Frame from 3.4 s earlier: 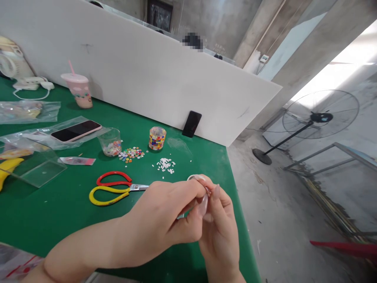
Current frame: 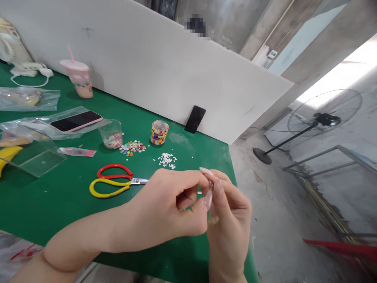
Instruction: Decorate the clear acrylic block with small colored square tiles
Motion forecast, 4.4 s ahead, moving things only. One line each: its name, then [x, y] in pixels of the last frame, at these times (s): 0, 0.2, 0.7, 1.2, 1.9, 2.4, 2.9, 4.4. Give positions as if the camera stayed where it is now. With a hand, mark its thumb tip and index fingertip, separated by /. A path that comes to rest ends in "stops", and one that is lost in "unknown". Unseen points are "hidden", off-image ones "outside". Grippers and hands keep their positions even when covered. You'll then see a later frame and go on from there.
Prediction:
small square mosaic tile: [211, 184] [211, 183] [212, 184] [213, 183] [211, 185] [206, 179] [215, 175] [216, 181]
left hand: [196, 196]/[199, 207] [196, 193]/[194, 208] [198, 191]/[193, 207] [201, 190]/[198, 206] [201, 195]/[203, 204] [193, 190]/[194, 202] [211, 177]/[195, 186] [214, 184]/[210, 182]
right hand: [210, 181]/[204, 177] [208, 183]/[204, 179] [212, 182]/[200, 181] [215, 180]/[207, 174] [208, 184]/[204, 179] [206, 179]/[200, 176] [217, 169]/[204, 167] [220, 179]/[207, 187]

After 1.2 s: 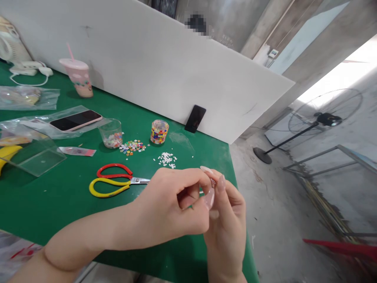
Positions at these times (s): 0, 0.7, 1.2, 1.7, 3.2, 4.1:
small square mosaic tile: [213, 183] [211, 185] [206, 179] [216, 175] [216, 181] [215, 178]
left hand: [202, 190]/[198, 207] [201, 195]/[204, 204] [193, 190]/[194, 202] [211, 177]/[196, 186] [214, 184]/[211, 182] [216, 180]/[206, 185]
right hand: [215, 180]/[207, 174] [208, 184]/[204, 179] [206, 179]/[200, 176] [217, 169]/[204, 166] [221, 179]/[207, 187] [221, 170]/[203, 174]

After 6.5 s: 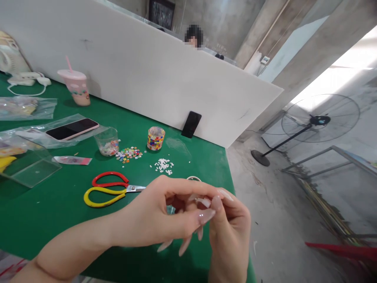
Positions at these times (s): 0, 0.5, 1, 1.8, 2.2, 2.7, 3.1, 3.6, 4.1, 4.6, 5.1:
right hand: [208, 195]/[200, 199] [208, 196]/[203, 208] [209, 196]/[203, 211] [209, 192]/[203, 211] [210, 193]/[203, 213] [208, 193]/[200, 209] [211, 194]/[203, 216] [210, 194]/[201, 218] [209, 194]/[199, 216] [211, 193]/[202, 216] [211, 192]/[203, 221]

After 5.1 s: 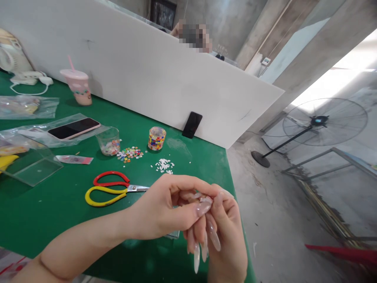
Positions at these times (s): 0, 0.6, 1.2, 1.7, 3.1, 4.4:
small square mosaic tile: [212, 200] [212, 200] [211, 201] [212, 201] [209, 197] [205, 194]
left hand: [209, 205]/[229, 203] [211, 204]/[222, 205] [209, 209]/[225, 207] [213, 207]/[225, 204] [193, 202]/[196, 214] [190, 203]/[193, 214]
right hand: [214, 192]/[206, 221] [212, 192]/[203, 218] [212, 193]/[205, 220] [213, 194]/[206, 223] [213, 194]/[204, 193] [203, 191]/[198, 189]

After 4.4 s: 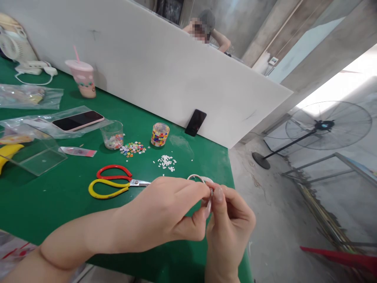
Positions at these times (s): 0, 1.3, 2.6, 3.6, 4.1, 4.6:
right hand: [209, 188]/[205, 187] [205, 188]/[201, 188] [211, 184]/[205, 186] [207, 186]/[204, 188] [207, 184]/[201, 187] [209, 183]/[200, 193]

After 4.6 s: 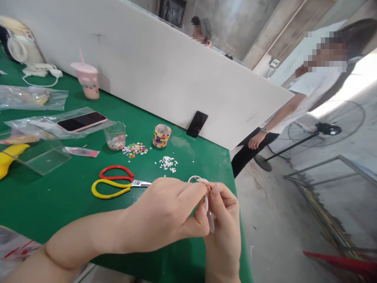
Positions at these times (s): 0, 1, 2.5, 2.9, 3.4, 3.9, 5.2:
small square mosaic tile: [209, 188] [210, 188] [212, 191] [211, 191] [210, 189] [209, 190] [221, 185]
left hand: [197, 197]/[196, 207] [197, 196]/[195, 210] [191, 198]/[191, 210] [192, 199]/[194, 207] [191, 198]/[196, 207] [190, 198]/[193, 210] [181, 165]/[181, 171]
right hand: [211, 185]/[203, 194] [211, 186]/[203, 193] [214, 186]/[206, 205] [215, 187]/[206, 202] [215, 187]/[207, 195] [210, 188]/[206, 192] [220, 180]/[208, 192]

